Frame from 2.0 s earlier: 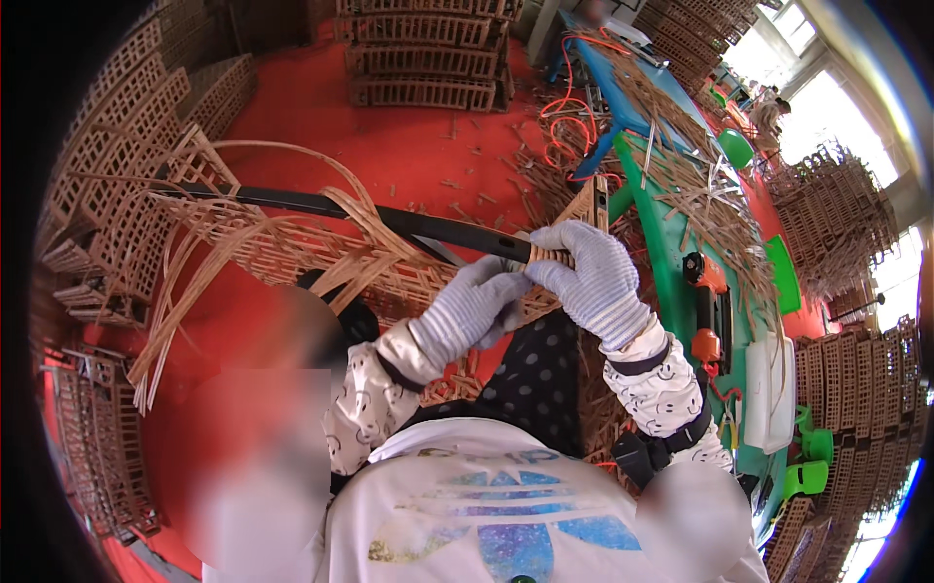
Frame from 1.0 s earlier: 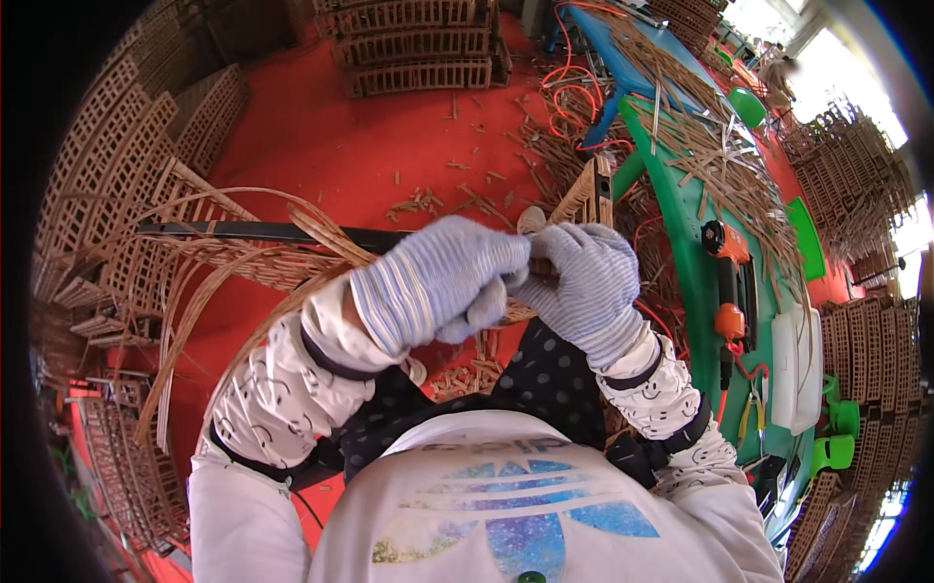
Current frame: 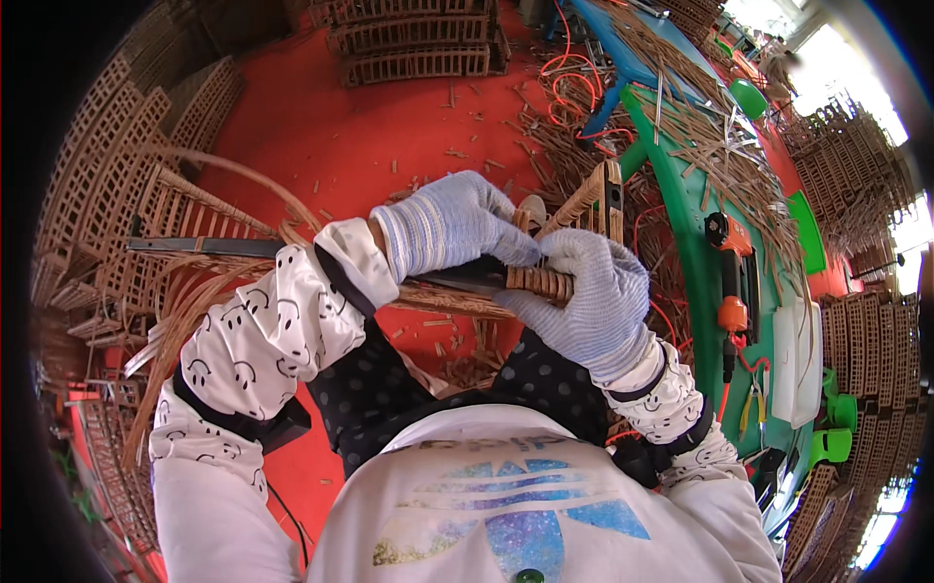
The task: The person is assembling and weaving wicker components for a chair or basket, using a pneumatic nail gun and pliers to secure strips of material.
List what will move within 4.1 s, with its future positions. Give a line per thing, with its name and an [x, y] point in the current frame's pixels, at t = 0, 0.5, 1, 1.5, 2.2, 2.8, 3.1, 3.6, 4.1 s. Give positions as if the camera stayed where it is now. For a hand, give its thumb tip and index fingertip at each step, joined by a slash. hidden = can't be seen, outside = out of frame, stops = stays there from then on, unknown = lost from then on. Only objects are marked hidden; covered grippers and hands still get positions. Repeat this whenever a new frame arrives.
woven wicker basket frame with black metal rim: [409, 289] [441, 265] [481, 227] [503, 227] [516, 247] [574, 270] [529, 234] [525, 231] [519, 227]
orange pneumatic nail gun: [731, 273] [731, 273] [731, 273] [731, 273] [731, 273] [731, 273] [731, 273] [714, 264] [717, 277]
flat metal tool with red strap: [754, 367] [754, 367] [754, 367] [754, 367] [754, 367] [754, 367] [754, 367] [754, 367] [760, 397]
red plastic packet: hidden hidden hidden hidden [706, 490] [741, 578] outside stops
left hand: [527, 256]/[519, 254] [551, 231]/[539, 231] [539, 213]/[519, 226] [513, 229]/[489, 233] [480, 178]/[477, 177] [563, 189]/[547, 182] [508, 176]/[497, 167] [880, 354]/[833, 335] [493, 193]/[469, 196]
right hand: [505, 294]/[552, 248] [530, 268]/[570, 233] [665, 223]/[689, 207] [729, 297]/[752, 284] [727, 463]/[729, 482] [766, 579]/[753, 578] [788, 438]/[799, 444] [698, 308]/[722, 303] [761, 408]/[771, 414]

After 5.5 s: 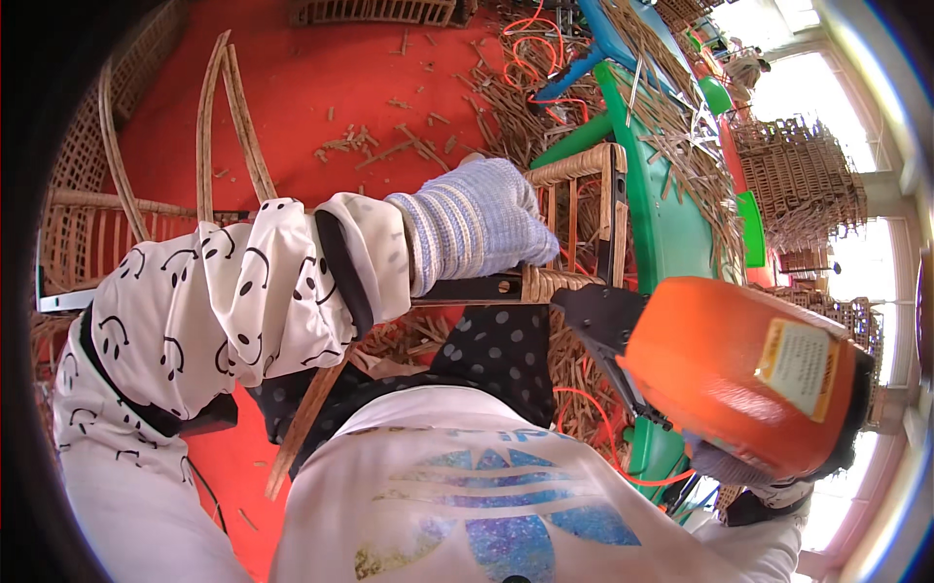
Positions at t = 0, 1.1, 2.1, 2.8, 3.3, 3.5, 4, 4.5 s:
woven wicker basket frame with black metal rim: [423, 291] [448, 288] [512, 233] [535, 242] [522, 250] [515, 252] [424, 250] [297, 246]
orange pneumatic nail gun: [722, 372] [703, 346] [706, 299] [700, 270] stops
yellow-handled pliers: [699, 386] [699, 386] [699, 386] [699, 386] [699, 386] [699, 386] [685, 348] [631, 241]
flat metal tool with red strap: hidden hidden hidden [696, 366] [688, 409] [675, 438] hidden hidden
left hand: [552, 254]/[516, 251] [562, 245]/[522, 245] [481, 268]/[530, 230] [489, 234]/[499, 196] [500, 223]/[500, 193] [490, 212]/[494, 186] [539, 191]/[530, 187] [545, 195]/[542, 190]
right hand: [749, 374]/[735, 344] [707, 425]/[703, 363] [689, 301]/[701, 294] [675, 386]/[699, 379] [697, 411]/[697, 415] [692, 392]/[698, 395] [704, 352]/[715, 328] [635, 264]/[641, 207]

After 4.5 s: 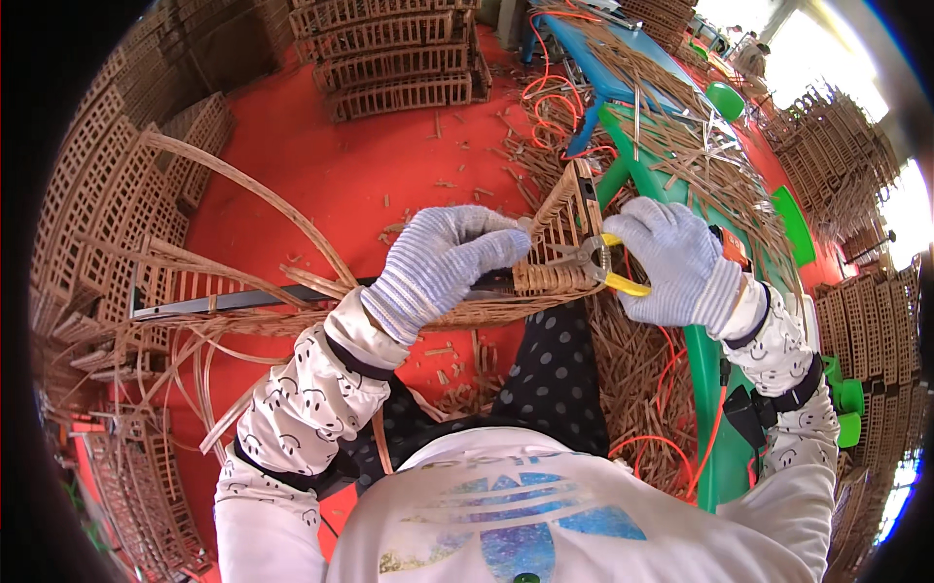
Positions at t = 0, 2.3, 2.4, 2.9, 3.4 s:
woven wicker basket frame with black metal rim: [350, 303] [434, 295] [425, 276] [378, 282] [403, 295]
yellow-handled pliers: [601, 262] [748, 347] stops
long tan wicker strip: hidden [527, 67] [511, 65] [552, 131] [534, 132]
left hand: [518, 244]/[522, 241] [482, 256]/[487, 214] [469, 305]/[486, 274] [376, 298]/[352, 263] [316, 266]/[316, 282]
right hand: [632, 285]/[619, 232] [565, 162]/[543, 173] [568, 153]/[545, 166] [556, 148]/[541, 162] [539, 155]/[525, 179]

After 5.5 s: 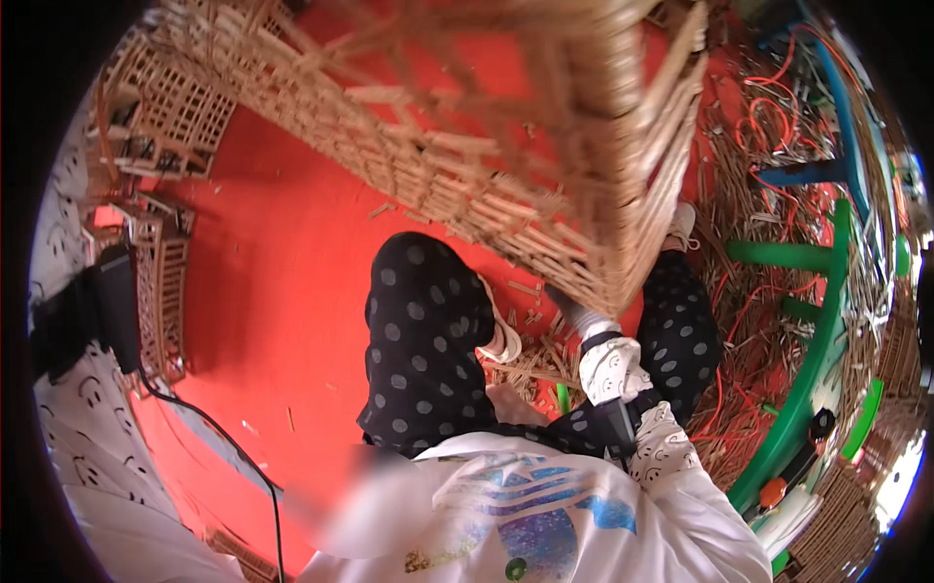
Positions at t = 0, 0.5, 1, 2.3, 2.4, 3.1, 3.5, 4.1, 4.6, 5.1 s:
woven wicker basket frame with black metal rim: [467, 146] [531, 155] [535, 161] [542, 417] [532, 414] [494, 388] [522, 460] [595, 418] [622, 422] [612, 447]
long tan wicker strip: hidden hidden hidden [886, 279] [884, 277] [811, 435] [801, 238] [833, 253] hidden hidden
right hand: [546, 292]/[547, 267] [587, 263]/[587, 249] [604, 263]/[590, 264] [810, 533]/[768, 545] [808, 532]/[760, 553] outside [846, 359]/[817, 394] [882, 404]/[876, 369] [678, 440]/[709, 401] [704, 462]/[686, 455]

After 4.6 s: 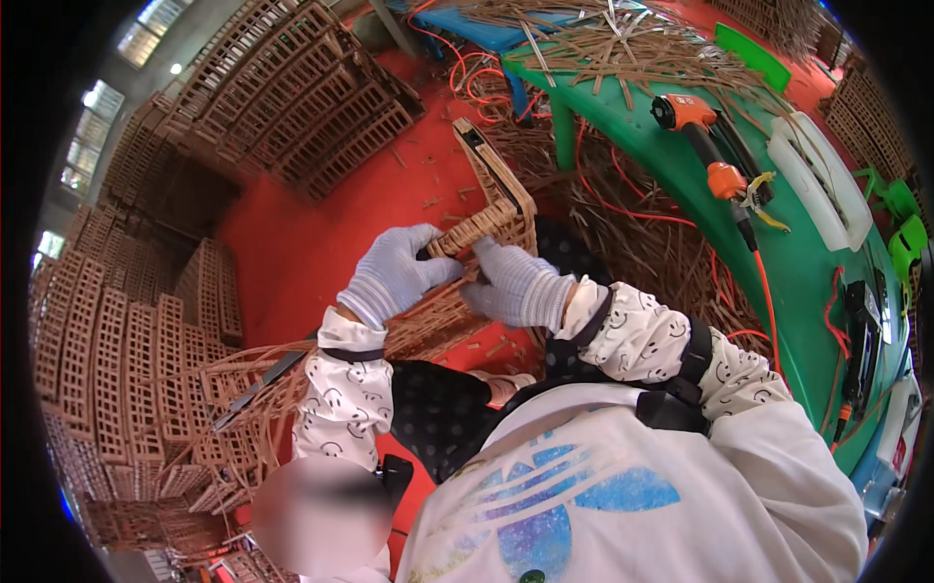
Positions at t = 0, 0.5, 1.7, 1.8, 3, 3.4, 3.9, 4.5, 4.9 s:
woven wicker basket frame with black metal rim: [401, 313] [390, 322] [423, 252] [432, 249] [357, 235] [359, 233] [361, 237] stops
orange pneumatic nail gun: [706, 146] [706, 146] [706, 146] [706, 146] [562, 175] [494, 189] [486, 191] [481, 188] [476, 186]
yellow-handled pliers: [759, 200] [759, 200] [773, 242] [784, 254] stops
long tan wicker strip: hidden hidden [452, 228] [452, 228] [463, 88] [422, 69] stops
left hand: [457, 268]/[450, 254] [464, 272]/[450, 241] [413, 182]/[393, 181] [417, 178]/[397, 177] [391, 122]/[391, 146] [394, 113]/[391, 154] [398, 117]/[399, 155] [405, 116]/[405, 148] [403, 116]/[401, 147]
right hand: [475, 285]/[482, 252] [474, 271]/[479, 282] [770, 220]/[776, 209] [791, 239]/[798, 228] [566, 228]/[560, 194] [492, 239]/[479, 205] [486, 250]/[474, 212] [486, 243]/[473, 205] [479, 237]/[475, 197]

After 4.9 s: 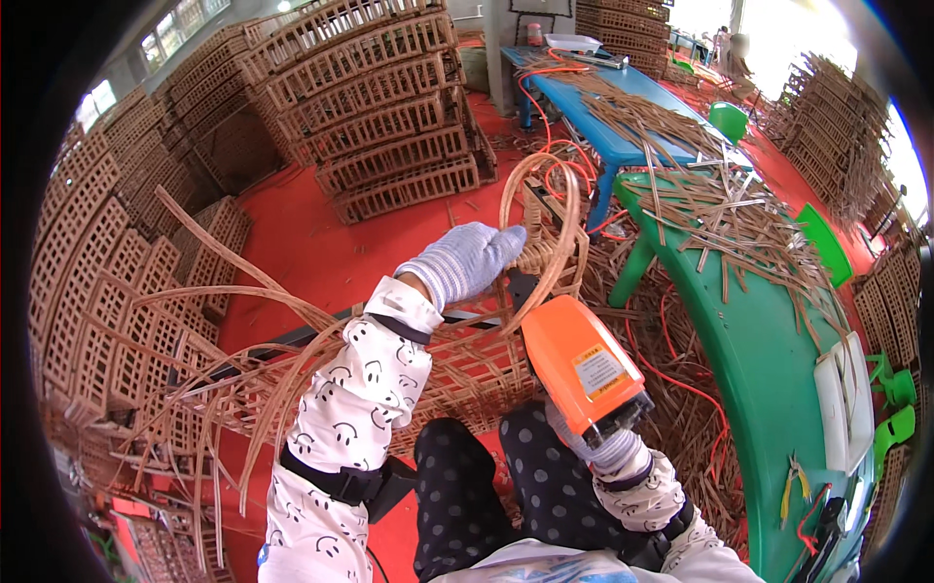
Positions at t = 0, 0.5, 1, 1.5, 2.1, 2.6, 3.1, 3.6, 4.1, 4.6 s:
woven wicker basket frame with black metal rim: [423, 367] [434, 394] [510, 386] [468, 410] [442, 412] [448, 401] [439, 403] [443, 415] [504, 408] [494, 395]
orange pneumatic nail gun: [576, 364] [783, 354] [769, 367] [772, 359] stops
yellow-handled pliers: [794, 481] [794, 484] [795, 487] [795, 489] [634, 341] [577, 304] [621, 285] [751, 436] [804, 455] [796, 448]
long tan wicker strip: [559, 165] [583, 228] [604, 291] [636, 249] [532, 397] [626, 298] [520, 323] [671, 487] hidden hidden
left hand: [524, 231]/[498, 259] [544, 261]/[521, 283] [526, 318]/[520, 300] [524, 291]/[524, 279] [536, 298]/[534, 289] [542, 273]/[546, 269] [528, 259]/[533, 256] [613, 437]/[616, 421] [490, 329]/[493, 291] [472, 293]/[471, 259]
right hand: [552, 413]/[562, 364] [762, 366]/[781, 331] [783, 354]/[799, 350] [786, 496]/[807, 468] [645, 371]/[662, 318] [588, 329]/[594, 260] [606, 328]/[643, 294] [725, 483]/[731, 432] [798, 456]/[817, 455] [823, 474]/[832, 467]

